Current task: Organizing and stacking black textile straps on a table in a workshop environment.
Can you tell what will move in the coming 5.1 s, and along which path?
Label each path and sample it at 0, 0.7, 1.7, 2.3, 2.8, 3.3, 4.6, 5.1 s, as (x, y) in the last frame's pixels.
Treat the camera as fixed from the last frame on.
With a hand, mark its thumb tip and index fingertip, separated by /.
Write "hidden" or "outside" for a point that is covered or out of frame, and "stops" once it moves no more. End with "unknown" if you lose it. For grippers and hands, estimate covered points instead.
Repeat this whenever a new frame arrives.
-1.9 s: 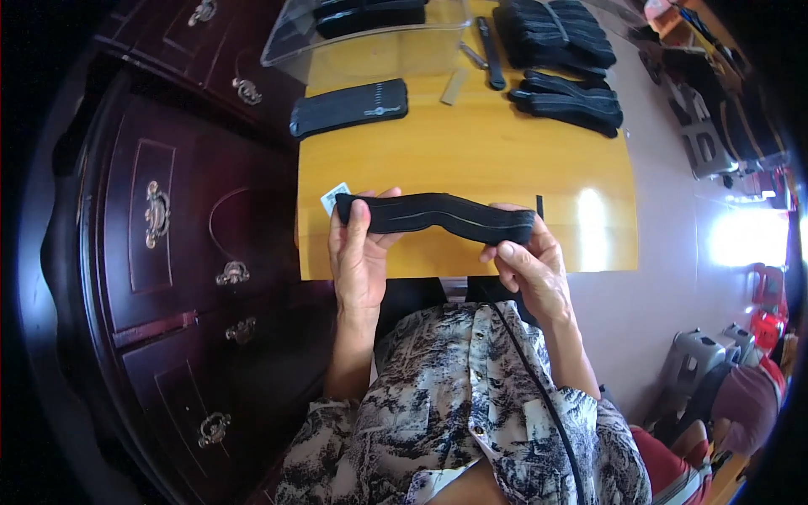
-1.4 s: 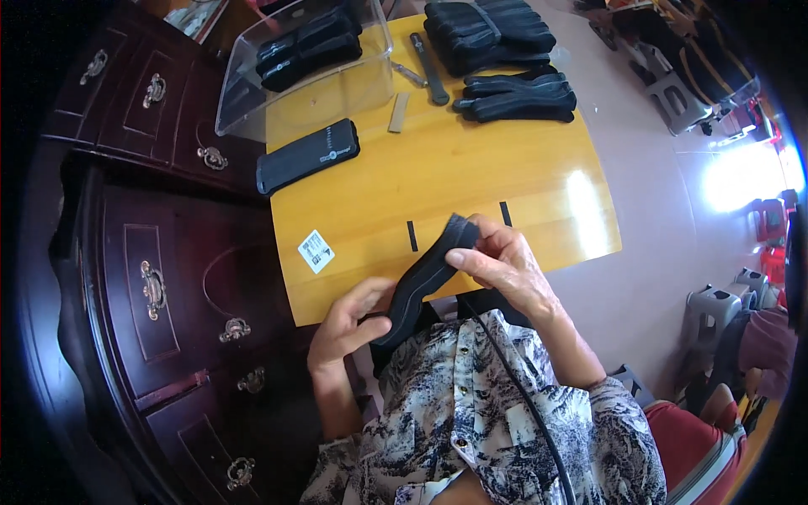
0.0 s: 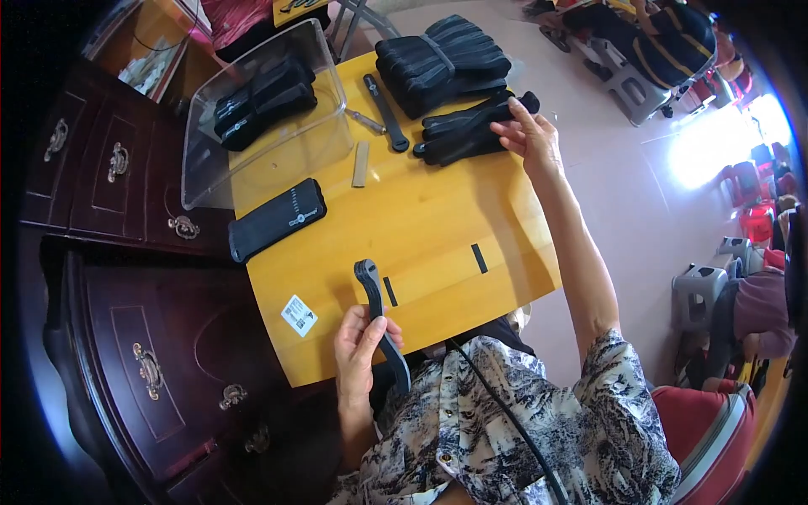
folded black textile strap: (383, 331) (389, 339) (431, 332) (466, 320) (464, 336) (524, 328) (409, 349) (419, 318)
left hand: (382, 317)/(383, 313) (392, 330)/(393, 322) (429, 344)/(424, 334) (456, 341)/(440, 329) (447, 349)/(444, 374) (506, 324)/(511, 361) (379, 333)/(376, 322) (386, 310)/(387, 301)
right hand: (512, 99)/(513, 116) (505, 99)/(510, 120) (445, 310)/(452, 302) (487, 295)/(488, 299) (514, 350)/(492, 349) (537, 281)/(516, 303) (427, 375)/(412, 370) (417, 348)/(417, 323)

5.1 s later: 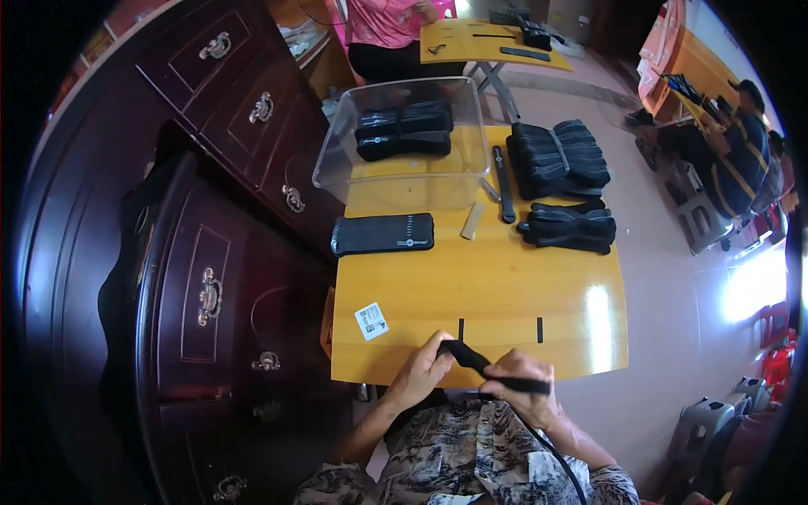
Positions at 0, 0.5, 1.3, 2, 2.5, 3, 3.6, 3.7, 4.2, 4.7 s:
folded black textile strap: (486, 369) (487, 342) (491, 383) (518, 392) (523, 400) (530, 382) (494, 362) (484, 367) (486, 372) (479, 372)
left hand: (456, 353)/(458, 346) (475, 383)/(480, 372) (456, 377)/(464, 362) (470, 417)/(472, 387) (476, 422)/(476, 398) (486, 403)/(486, 379) (474, 369)/(473, 345) (473, 368)/(475, 345) (469, 364)/(469, 347) (446, 359)/(457, 349)
right hand: (481, 391)/(489, 371) (486, 359)/(496, 343) (488, 416)/(492, 381) (529, 421)/(529, 352) (535, 392)/(545, 333) (554, 386)/(569, 324) (494, 371)/(513, 365) (494, 368)/(497, 380) (500, 370)/(494, 400) (487, 365)/(484, 392)

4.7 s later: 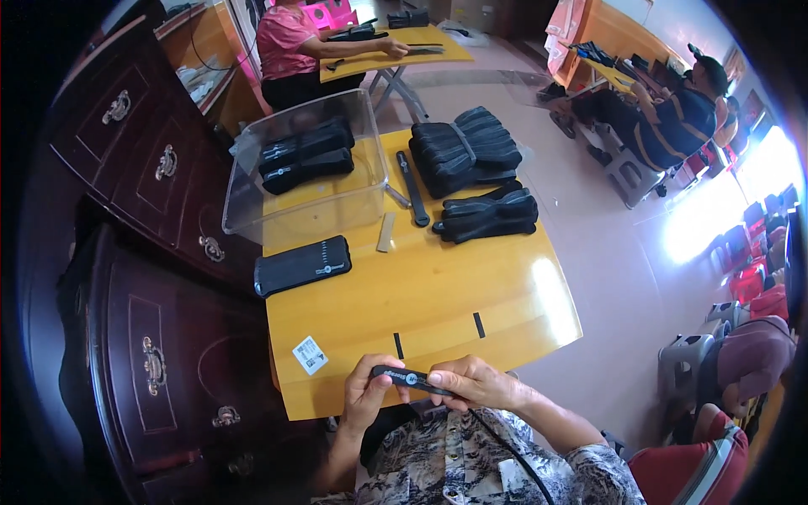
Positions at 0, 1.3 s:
left hand: (389, 377)/(399, 364) (372, 378)/(381, 372)
right hand: (431, 375)/(438, 400) (445, 366)/(441, 348)

